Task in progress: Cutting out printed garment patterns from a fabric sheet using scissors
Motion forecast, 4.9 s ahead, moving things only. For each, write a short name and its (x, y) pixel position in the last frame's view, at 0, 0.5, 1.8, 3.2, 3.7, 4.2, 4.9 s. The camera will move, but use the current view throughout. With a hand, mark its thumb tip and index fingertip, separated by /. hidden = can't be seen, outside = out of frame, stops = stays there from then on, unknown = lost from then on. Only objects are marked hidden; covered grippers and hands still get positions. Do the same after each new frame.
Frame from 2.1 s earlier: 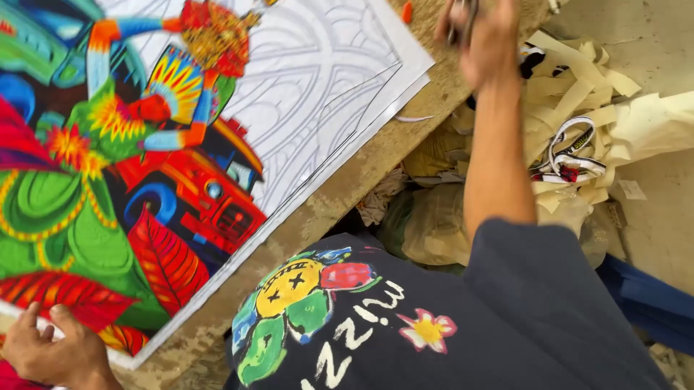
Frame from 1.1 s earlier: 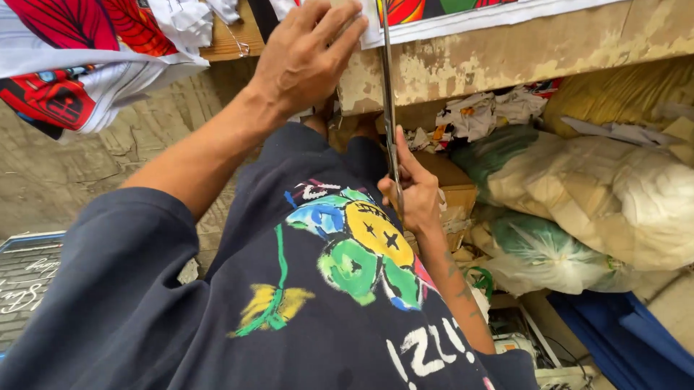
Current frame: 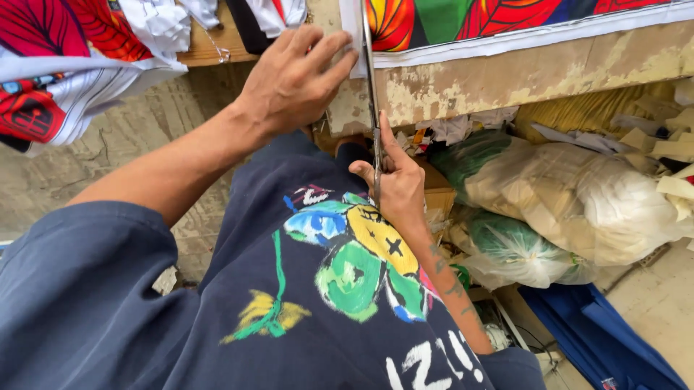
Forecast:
large metal scissors: (373, 108) (370, 79) outside outside outside outside outside
right hand: (350, 165)/(382, 115) (350, 125)/(382, 74) outside outside outside outside outside

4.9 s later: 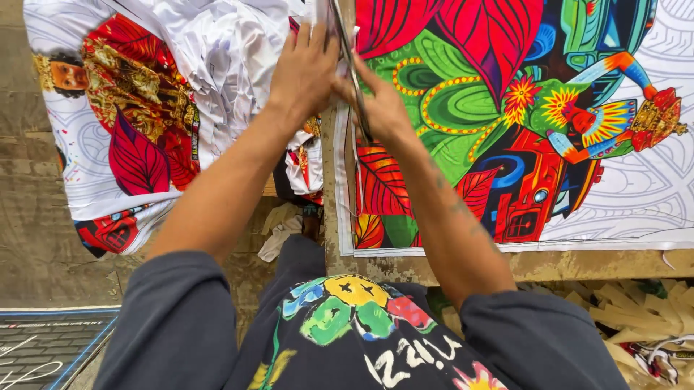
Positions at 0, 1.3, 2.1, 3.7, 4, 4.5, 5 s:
large metal scissors: (349, 60) (642, 318) outside hidden outside outside outside
white fabric offcut strip: (343, 152) (311, 303) hidden hidden hidden hidden hidden
left hand: (331, 74)/(336, 37) (299, 291)/(287, 300) outside unknown
right hand: (334, 85)/(350, 51) (618, 349)/(638, 320) (685, 387)/outside outside outside outside outside

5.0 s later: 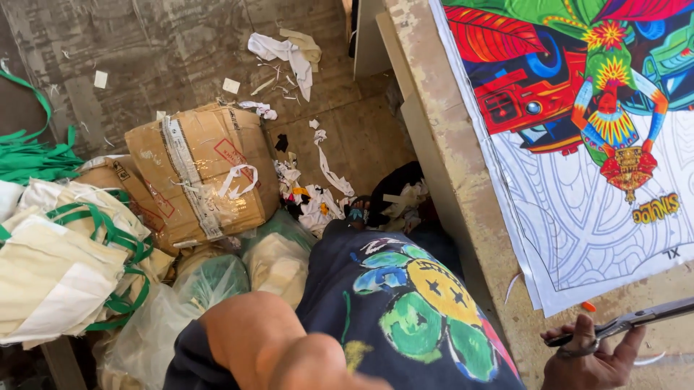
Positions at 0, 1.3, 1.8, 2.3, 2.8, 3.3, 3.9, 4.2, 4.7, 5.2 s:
large metal scissors: (629, 323) outside outside (555, 356) (557, 339) (553, 335) (556, 329) (558, 322) (562, 312) (567, 306)
left hand: (351, 365)/(332, 374) outside/(553, 388) (534, 301)/(548, 294) (532, 301)/(547, 288) (527, 297)/(546, 288) (531, 298)/(546, 289) (537, 296)/(550, 288) (544, 297)/(552, 288) (557, 286)/(557, 269) (552, 275)/(553, 259)
right hand: (588, 313)/(641, 324) outside outside outside/(560, 372) outside/(561, 357) outside/(561, 356) (571, 380)/(560, 344) (577, 369)/(561, 336) (576, 360)/(563, 323) (596, 349)/(565, 322)

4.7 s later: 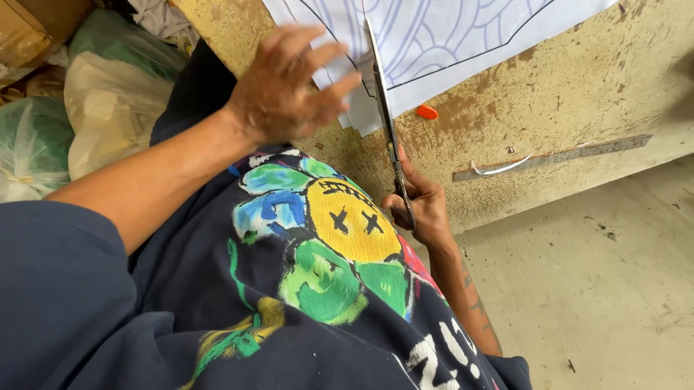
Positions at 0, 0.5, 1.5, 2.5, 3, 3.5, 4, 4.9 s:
large metal scissors: (390, 135) (389, 128) (407, 105) (459, 52) (485, 5) outside outside outside
left hand: (353, 103)/(353, 73) (351, 83)/(347, 53) (350, 77)/(343, 51) (346, 76)/(346, 49) (331, 57)/(338, 46) (325, 47)/(332, 38) (327, 47)/(332, 43) (322, 53)/(331, 51)
right hand: (382, 200)/(396, 149) (393, 192)/(397, 147) (417, 176)/(419, 130) (500, 126)/(479, 67) (558, 50)/outside outside outside outside

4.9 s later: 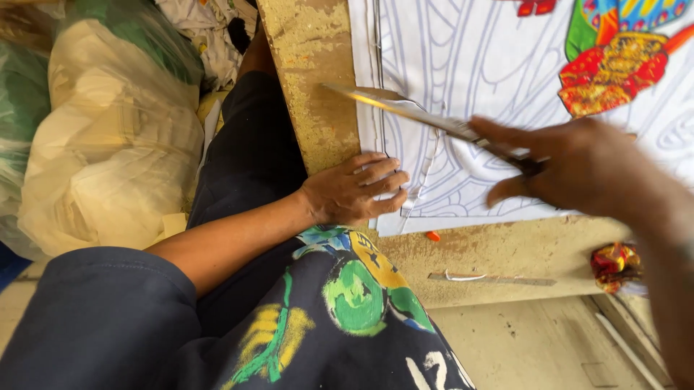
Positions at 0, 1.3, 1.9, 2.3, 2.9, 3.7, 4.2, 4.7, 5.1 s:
large metal scissors: (455, 128) (398, 152) (384, 138) (378, 104) (382, 58) outside outside outside outside
long white fabric edge strip: hidden (340, 19) (330, 13) (330, 10) (340, 16) (346, 22) outside stops
left hand: (393, 194)/(400, 195) (373, 67)/(370, 72) (377, 65)/(368, 74) (369, 67)/(360, 70) (361, 73)/(358, 75) (364, 62)/(353, 75) outside outside outside
right hand: (492, 206)/(477, 130) (397, 215)/(395, 163) (374, 208)/(391, 152) (363, 186)/(386, 130) (357, 136)/(385, 77) (356, 45)/outside (356, 38)/outside outside outside

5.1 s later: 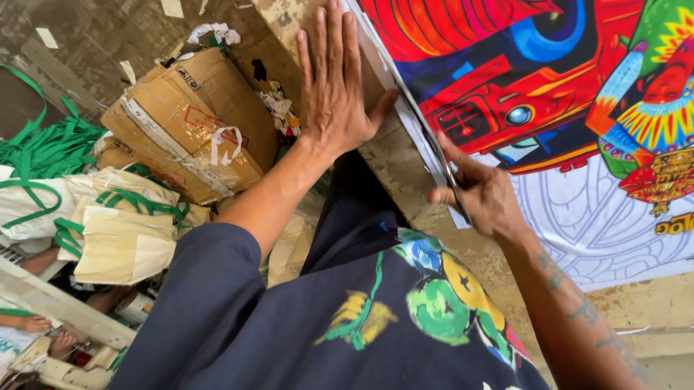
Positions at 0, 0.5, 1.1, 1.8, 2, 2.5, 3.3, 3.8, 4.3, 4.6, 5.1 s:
large metal scissors: (428, 135) (412, 95) (398, 62) (365, 1) outside (439, 167) (465, 332) (483, 299) (481, 290) (498, 290) (515, 290)
long white fabric edge strip: (414, 130) (414, 130) (414, 130) (414, 130) (414, 130) (353, 71) hidden hidden hidden hidden hidden
left hand: (400, 84)/(348, 14) (401, 84)/(347, 11) outside outside outside (333, 64)/outside (507, 262)/(522, 262) (536, 263)/(552, 271) (533, 264)/(554, 271) (536, 265)/(556, 273) (538, 266)/(556, 274)
right hand: (430, 186)/(442, 128) (410, 146)/(420, 92) (389, 95)/(402, 45) (347, 51)/outside (348, 38)/outside (432, 246)/(453, 198) (443, 353)/(457, 330) (454, 320)/(468, 299) (451, 299)/(478, 295) (478, 294)/(497, 289) (503, 294)/(514, 286)

